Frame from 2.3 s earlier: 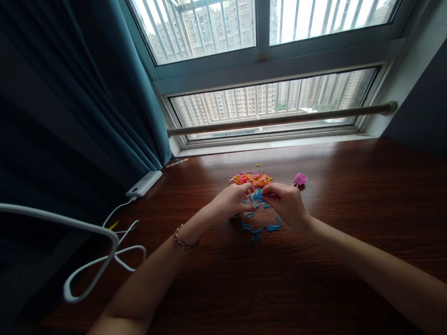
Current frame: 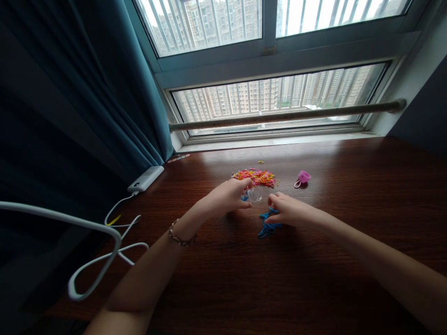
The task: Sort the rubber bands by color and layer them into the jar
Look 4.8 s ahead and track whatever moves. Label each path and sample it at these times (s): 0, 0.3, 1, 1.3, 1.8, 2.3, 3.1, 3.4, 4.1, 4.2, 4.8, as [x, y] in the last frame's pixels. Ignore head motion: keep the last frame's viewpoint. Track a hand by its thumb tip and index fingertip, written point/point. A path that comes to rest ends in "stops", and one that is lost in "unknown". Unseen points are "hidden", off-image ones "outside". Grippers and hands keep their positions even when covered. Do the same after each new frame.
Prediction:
clear plastic jar: [250, 195] [249, 199] [249, 202] [253, 200] [258, 203] [262, 206] [276, 171] [277, 170] [287, 186] [295, 195] [305, 197]
bunch of blue rubber bands: [269, 222] [262, 226] [265, 202] [263, 198] [266, 193] hidden hidden hidden hidden hidden hidden
left hand: [252, 207]/[253, 192] [249, 211]/[251, 197] [252, 213]/[252, 199] [259, 212]/[258, 199] [270, 208]/[266, 193] [272, 208]/[269, 192] [246, 213]/[245, 211] [253, 200]/[256, 199] [258, 200]/[260, 201] [260, 205]/[263, 206] [272, 210]/[275, 202]
right hand: [268, 223]/[269, 210] [265, 234]/[260, 225] [269, 204]/[265, 203] [266, 199]/[265, 198] [273, 186]/[270, 186] [285, 178]/[281, 168] [273, 178]/[276, 167] [274, 177]/[276, 165] [287, 197]/[287, 181] [296, 208]/[295, 189] [308, 211]/[307, 193]

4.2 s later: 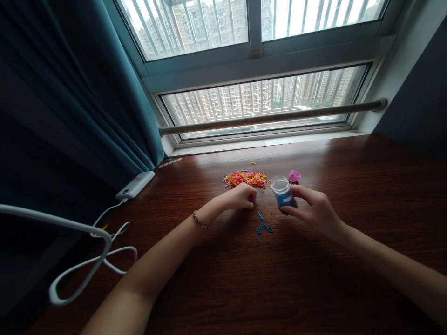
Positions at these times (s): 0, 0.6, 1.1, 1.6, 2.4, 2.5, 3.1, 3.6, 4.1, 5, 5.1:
clear plastic jar: [284, 195] [293, 196] [292, 198] [291, 201] [283, 212] [284, 212] [286, 211] [294, 196] [293, 195] [287, 207] [287, 206]
bunch of blue rubber bands: [263, 226] [263, 226] [266, 225] [270, 229] [267, 212] [268, 211] [272, 210] hidden hidden hidden hidden
bunch of blue rubber bands: hidden hidden hidden [279, 240] [279, 240] [279, 240] [279, 240] [279, 241] [283, 248] [269, 204] [271, 203]
left hand: [252, 206]/[254, 207] [262, 211]/[265, 202] [261, 246]/[271, 220] [262, 230]/[265, 234] [265, 214]/[266, 214] [267, 213]/[268, 212] [268, 204]/[270, 205] [269, 241]/[270, 241] [280, 252]/[279, 247] [269, 207]/[267, 206] [268, 206]/[266, 203]
right hand: [284, 207]/[283, 189] [296, 210]/[294, 192] [296, 211]/[294, 194] [295, 213]/[293, 196] [293, 217]/[282, 202] [292, 219]/[281, 204] [292, 218]/[283, 202] [295, 205]/[294, 190] [296, 207]/[295, 190] [292, 214]/[285, 199] [292, 214]/[286, 199]

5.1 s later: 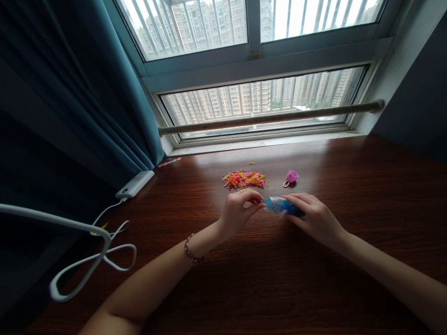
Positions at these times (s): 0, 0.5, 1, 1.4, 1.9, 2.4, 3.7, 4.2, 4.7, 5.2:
clear plastic jar: [284, 206] [311, 179] stops
yellow rubber band: hidden hidden hidden hidden [242, 188] [242, 189] [244, 217] stops
yellow rubber band: hidden hidden hidden hidden hidden hidden [242, 203] [245, 213] stops
left hand: [265, 205]/[263, 203] [259, 198]/[266, 193] [260, 201]/[264, 199] [237, 182]/[239, 179] [231, 187]/[236, 185] [237, 196]/[246, 193] [217, 182]/[223, 183] [221, 184]/[228, 181] [221, 185]/[228, 184] [220, 182]/[221, 182]
right hand: [288, 213]/[282, 198] [307, 185]/[312, 176] [304, 186]/[314, 177] [306, 188]/[328, 170] [264, 189]/[261, 184] [264, 182]/[257, 181] [251, 200]/[245, 205] [264, 183]/[262, 179] [267, 181]/[263, 179] [263, 180]/[264, 182]

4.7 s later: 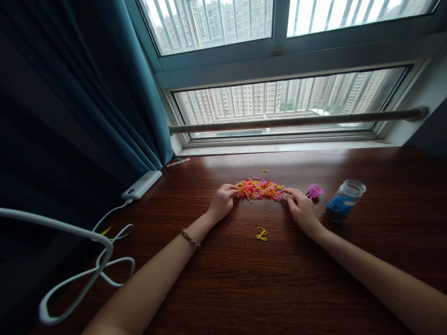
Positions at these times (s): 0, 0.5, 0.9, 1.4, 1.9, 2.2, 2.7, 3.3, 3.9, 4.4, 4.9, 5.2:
yellow rubber band: [265, 170] [265, 170] [265, 170] [265, 170] [265, 170] [265, 170] [265, 170] [265, 170] [265, 170] [265, 172] [263, 235] hidden
yellow rubber band: hidden [281, 194] [280, 193] [265, 217] [264, 227] [259, 246] stops
yellow rubber band: hidden hidden hidden hidden [234, 188] [235, 188] [263, 238] hidden hidden hidden hidden hidden
yellow rubber band: hidden hidden hidden hidden hidden hidden hidden [271, 221] [287, 251] stops
yellow rubber band: hidden hidden hidden hidden hidden hidden hidden hidden hidden [231, 187] [236, 186] [259, 217]
left hand: [233, 195]/[241, 194] [232, 191]/[234, 192] [231, 193]/[235, 189] [235, 193]/[238, 192] [231, 189]/[233, 188] [236, 190]/[237, 191] [269, 235]/[266, 235] [231, 189]/[236, 184] [227, 190]/[236, 188] [229, 188]/[229, 188] [233, 189]/[235, 189] [256, 219]/[257, 220]
right hand: [288, 196]/[282, 191] [284, 196]/[284, 196] [284, 196]/[283, 197] [275, 220]/[269, 219] [271, 228]/[263, 227] [271, 220]/[263, 216] [277, 199]/[276, 190] [276, 214]/[274, 225] [276, 173]/[272, 175] [269, 173]/[266, 176] [269, 231]/[266, 238] [275, 191]/[272, 197]

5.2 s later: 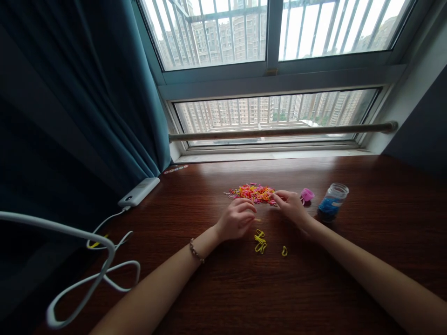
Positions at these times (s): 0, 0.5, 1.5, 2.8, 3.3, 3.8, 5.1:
yellow rubber band: [258, 220] [259, 233] [259, 233] [259, 233] hidden hidden hidden
yellow rubber band: hidden hidden hidden [244, 199] [253, 214] hidden hidden
yellow rubber band: hidden hidden hidden [266, 203] [267, 203] [271, 211] [270, 229]
left hand: [255, 221]/[256, 223] [246, 206]/[252, 202] [240, 207]/[249, 204] [238, 202]/[245, 200] [250, 210]/[252, 203] [247, 204]/[249, 203] [246, 205]/[251, 205]
right hand: [271, 195]/[269, 201] [274, 198]/[267, 196] [276, 195]/[271, 196] [269, 206]/[268, 211] [270, 205]/[268, 210] [273, 200]/[275, 213] [272, 201]/[270, 200]

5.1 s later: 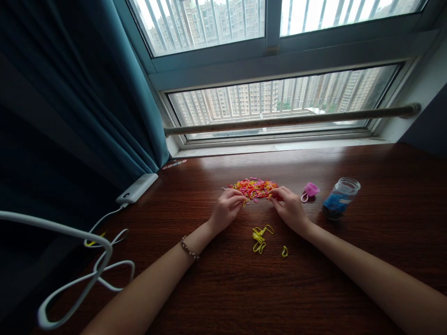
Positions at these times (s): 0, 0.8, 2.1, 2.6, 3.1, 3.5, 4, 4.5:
yellow rubber band: hidden hidden [227, 202] [253, 227] [266, 255] stops
yellow rubber band: hidden hidden hidden hidden [270, 187] [267, 203] [263, 226] [263, 226]
left hand: [243, 202]/[249, 202] [231, 193]/[237, 186] [229, 201]/[227, 198] [251, 228]/[253, 226] [234, 193]/[239, 189] [236, 198]/[243, 188] [236, 198]/[242, 188] [234, 195]/[239, 187]
right hand: [272, 198]/[269, 197] [264, 214]/[260, 214] [266, 205]/[264, 212] [277, 193]/[269, 189] [276, 192]/[268, 189] [275, 197]/[268, 210] [267, 203]/[265, 218] [269, 199]/[265, 215]

